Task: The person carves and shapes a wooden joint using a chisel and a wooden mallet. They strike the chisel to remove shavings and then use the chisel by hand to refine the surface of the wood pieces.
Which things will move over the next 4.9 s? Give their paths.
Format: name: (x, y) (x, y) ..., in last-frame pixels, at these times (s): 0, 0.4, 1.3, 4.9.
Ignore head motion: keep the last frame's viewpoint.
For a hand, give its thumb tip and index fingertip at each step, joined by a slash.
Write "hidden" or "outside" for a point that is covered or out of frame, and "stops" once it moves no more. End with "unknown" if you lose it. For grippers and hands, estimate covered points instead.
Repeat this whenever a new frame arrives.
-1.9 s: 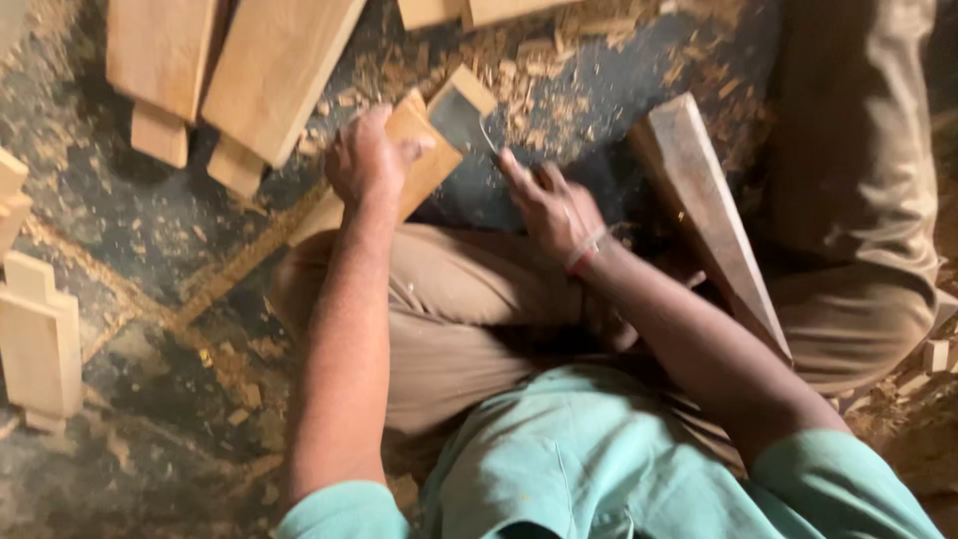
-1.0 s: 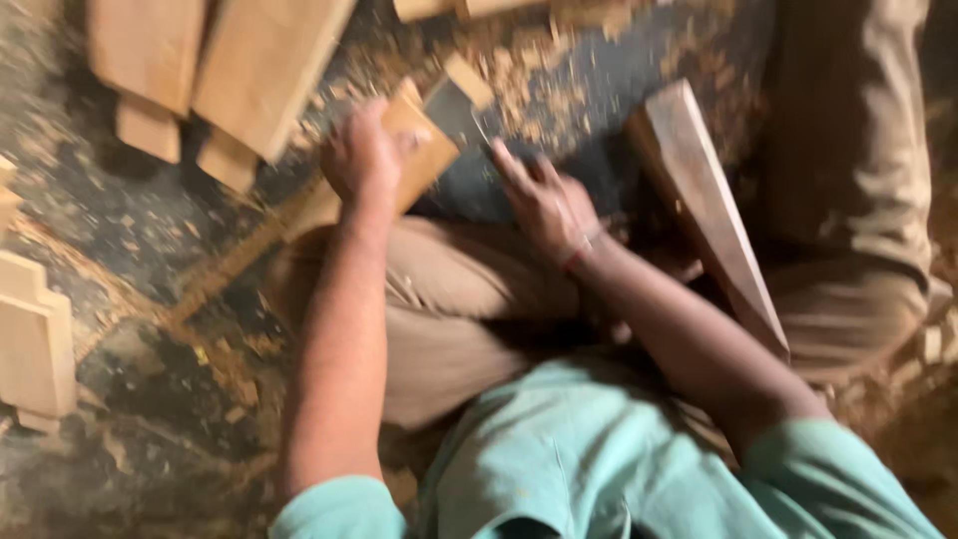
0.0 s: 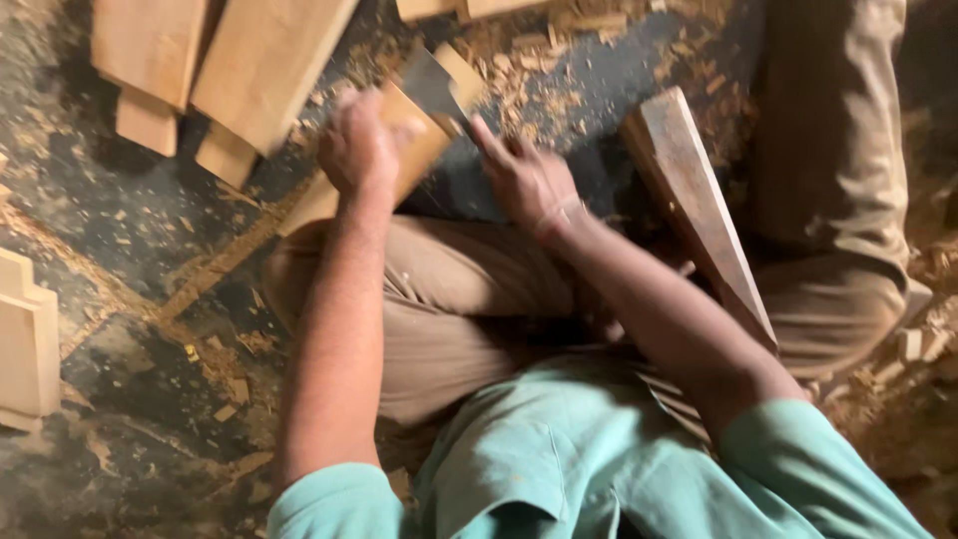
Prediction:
wide chisel with wooden handle: (473, 129) (447, 100) (616, 215) hidden
tapered wooden mallet: (699, 210) (699, 210) (699, 210) (649, 248)
light wooden board with tenon: (389, 150) (390, 150) (437, 175) (293, 311)
left hand: (421, 131)/(383, 101) (419, 128)/(382, 102) (462, 154)/(422, 124) unknown
right hand: (497, 170)/(479, 127) (483, 156)/(467, 107) (616, 255)/(638, 209) (590, 360)/(634, 286)

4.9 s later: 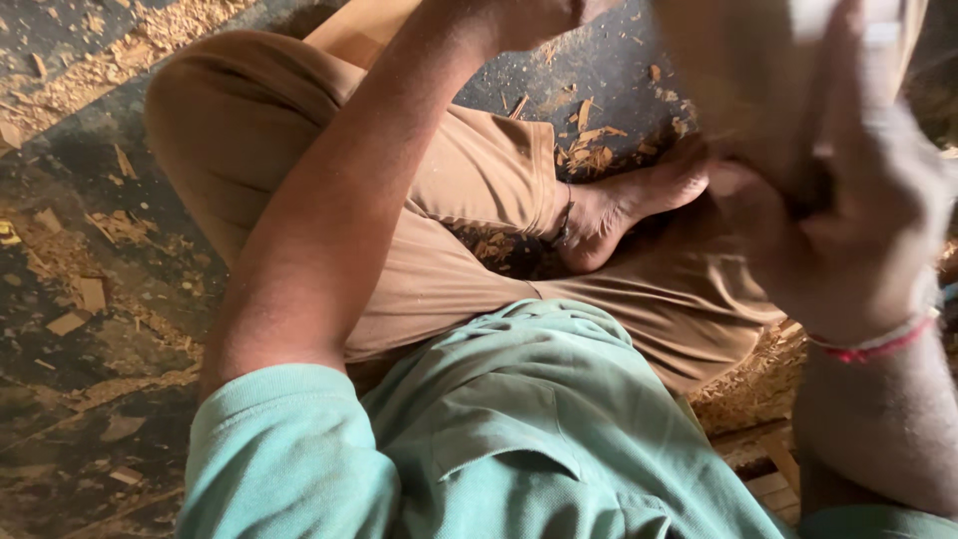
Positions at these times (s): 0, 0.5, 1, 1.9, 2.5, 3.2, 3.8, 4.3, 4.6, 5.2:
tapered wooden mallet: (763, 82) (740, 77) (736, 77) (827, 114) (734, 53) (731, 47) (893, 110) (946, 210) (845, 83) (670, 122)
right hand: (740, 182)/(889, 27) (719, 155)/(848, 20) (724, 161)/(852, 31) (762, 222)/(924, 93) (712, 155)/(838, 34) (706, 173)/(837, 57) (806, 227)/outside (701, 181)/(801, 74) (778, 209)/(925, 98) (651, 214)/(647, 182)

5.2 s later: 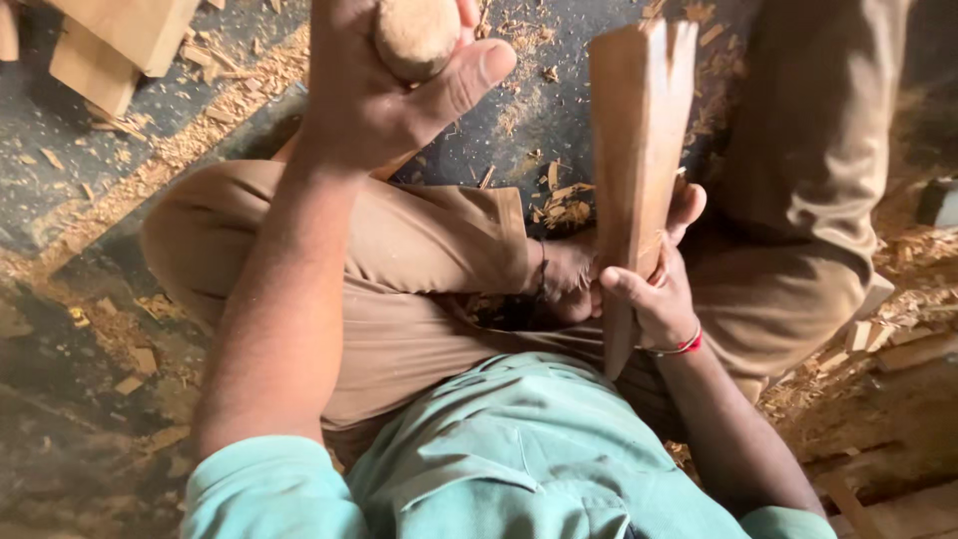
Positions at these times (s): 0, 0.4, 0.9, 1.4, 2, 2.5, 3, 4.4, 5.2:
wide chisel with wooden handle: (418, 39) (439, 26) (476, 48) (504, 53) (507, 75) (534, 66) (523, 66) (493, 105) (501, 82)
tapered wooden mallet: (638, 172) (606, 168) (721, 149) (656, 150) (837, 207) (674, 161) (635, 154) (661, 128) (601, 167)
left hand: (492, 62)/(467, 36) (509, 52)/(473, 28) (520, 60)/(470, 59) (539, 74)/(526, 74) (549, 87)/(516, 92) (564, 76)/(544, 79) (550, 92)/(537, 88) (540, 137)/(519, 105) (576, 97)/(527, 77)
right hand: (610, 273)/(614, 234) (593, 267)/(601, 220) (648, 274)/(687, 205) (662, 247)/(771, 154) (724, 290)/(797, 252) (656, 246)/(733, 203) (642, 239)/(727, 161) (630, 270)/(724, 168) (595, 269)/(625, 180)

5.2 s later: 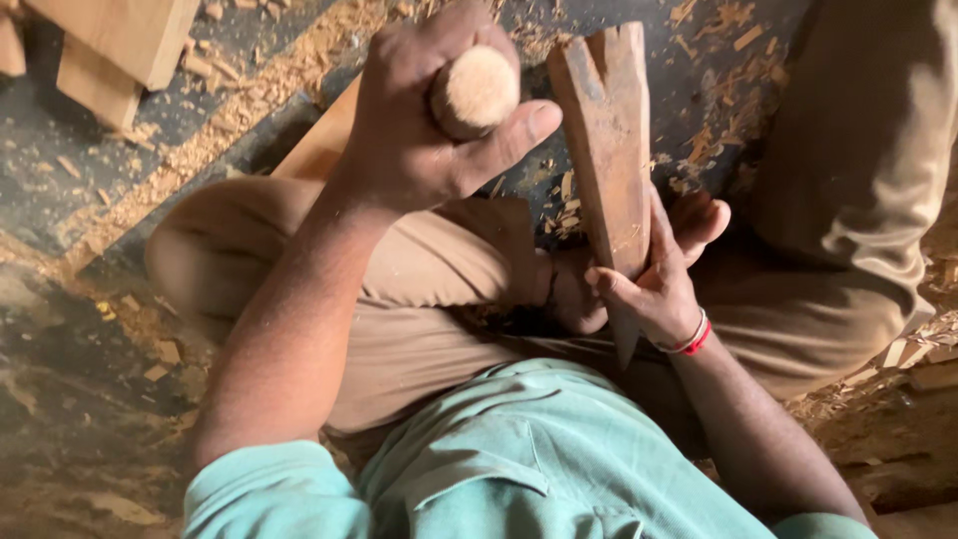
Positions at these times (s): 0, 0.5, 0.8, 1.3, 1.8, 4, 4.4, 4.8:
wide chisel with wooden handle: (473, 96) (483, 115) (487, 124) (494, 138) (515, 130) (223, 106) (406, 138) (598, 140)
tapered wooden mallet: (611, 165) (643, 177) (805, 357) (797, 468) (814, 452) (706, 59) stops
light wooden board with tenon: (329, 138) (329, 138) (329, 138) (329, 138) (329, 138) (329, 138) (329, 138) (375, 123)
right hand: (596, 274)/(637, 179) (601, 275)/(670, 187) (668, 389)/(829, 348) (644, 388)/(774, 366) (606, 340)/(681, 309) (600, 199)/(564, 149) (523, 189)/(503, 133) (577, 182)/(573, 130)

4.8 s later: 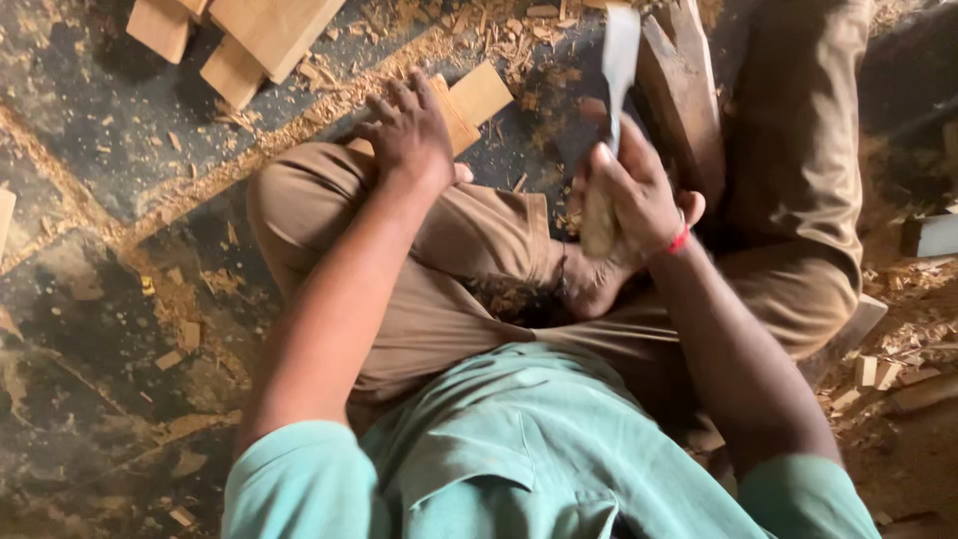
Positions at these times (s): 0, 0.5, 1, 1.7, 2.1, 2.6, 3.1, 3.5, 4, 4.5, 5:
wide chisel with wooden handle: (611, 135) (545, 157) (537, 156) (531, 78) (546, 160) (542, 164) (526, 153) (552, 134) (537, 158) (538, 165) (537, 157)
left hand: (460, 175)/(406, 75) (445, 128)/(393, 78) (448, 127)/(392, 75) (448, 134)/(395, 90) (450, 130)/(394, 88) (450, 131)/(396, 89) (448, 127)/(386, 73) (448, 137)/(392, 90) stops
right hand: (596, 165)/(589, 132) (555, 188)/(548, 144) (546, 192)/(537, 142) (540, 120)/(539, 68) (553, 194)/(548, 151) (550, 197)/(546, 153) (535, 189)/(530, 143) (564, 167)/(556, 119) (551, 194)/(543, 147) (548, 202)/(544, 155) (544, 192)/(542, 146)

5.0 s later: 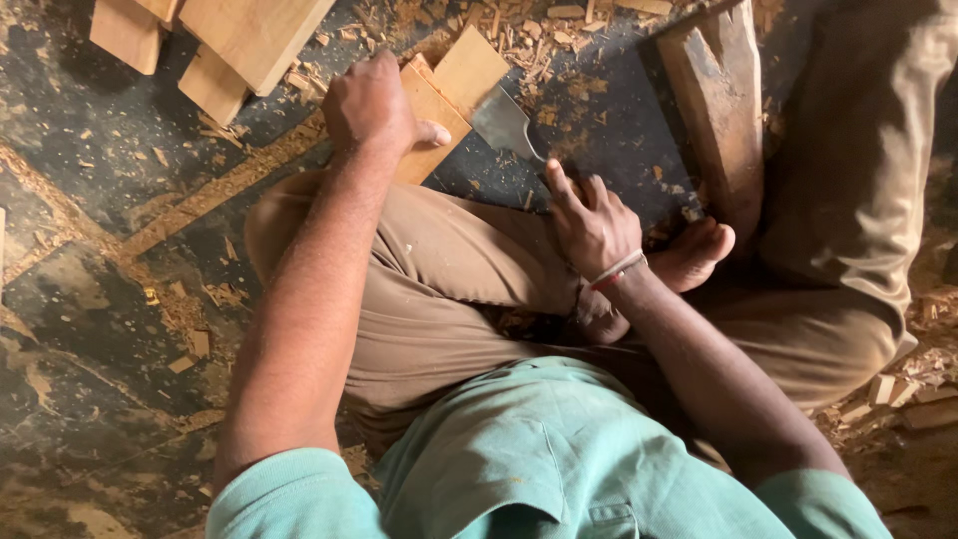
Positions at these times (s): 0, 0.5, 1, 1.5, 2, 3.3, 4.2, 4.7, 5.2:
wide chisel with wooden handle: (546, 168) (538, 151) (534, 149) (501, 134) (516, 147) (484, 123) (692, 224) (715, 218) (709, 234)
light wooden board with tenon: (415, 126) (408, 128) (404, 137) (403, 143) (395, 147) (402, 143) (414, 74) (474, 87) (467, 120)
left hand: (446, 134)/(383, 79) (442, 138)/(385, 83) (449, 141)/(380, 77) (436, 151)/(381, 99) (439, 150)/(377, 80) (428, 157)/(382, 100) (478, 113)/(436, 14) (479, 125)/(497, 79) (485, 157)/(501, 102)
right hand: (554, 205)/(552, 158) (544, 191)/(537, 144) (543, 190)/(534, 142) (530, 180)/(508, 134) (541, 193)/(512, 149) (496, 164)/(488, 116) (665, 254)/(701, 220) (677, 246)/(710, 220) (673, 265)/(709, 237)

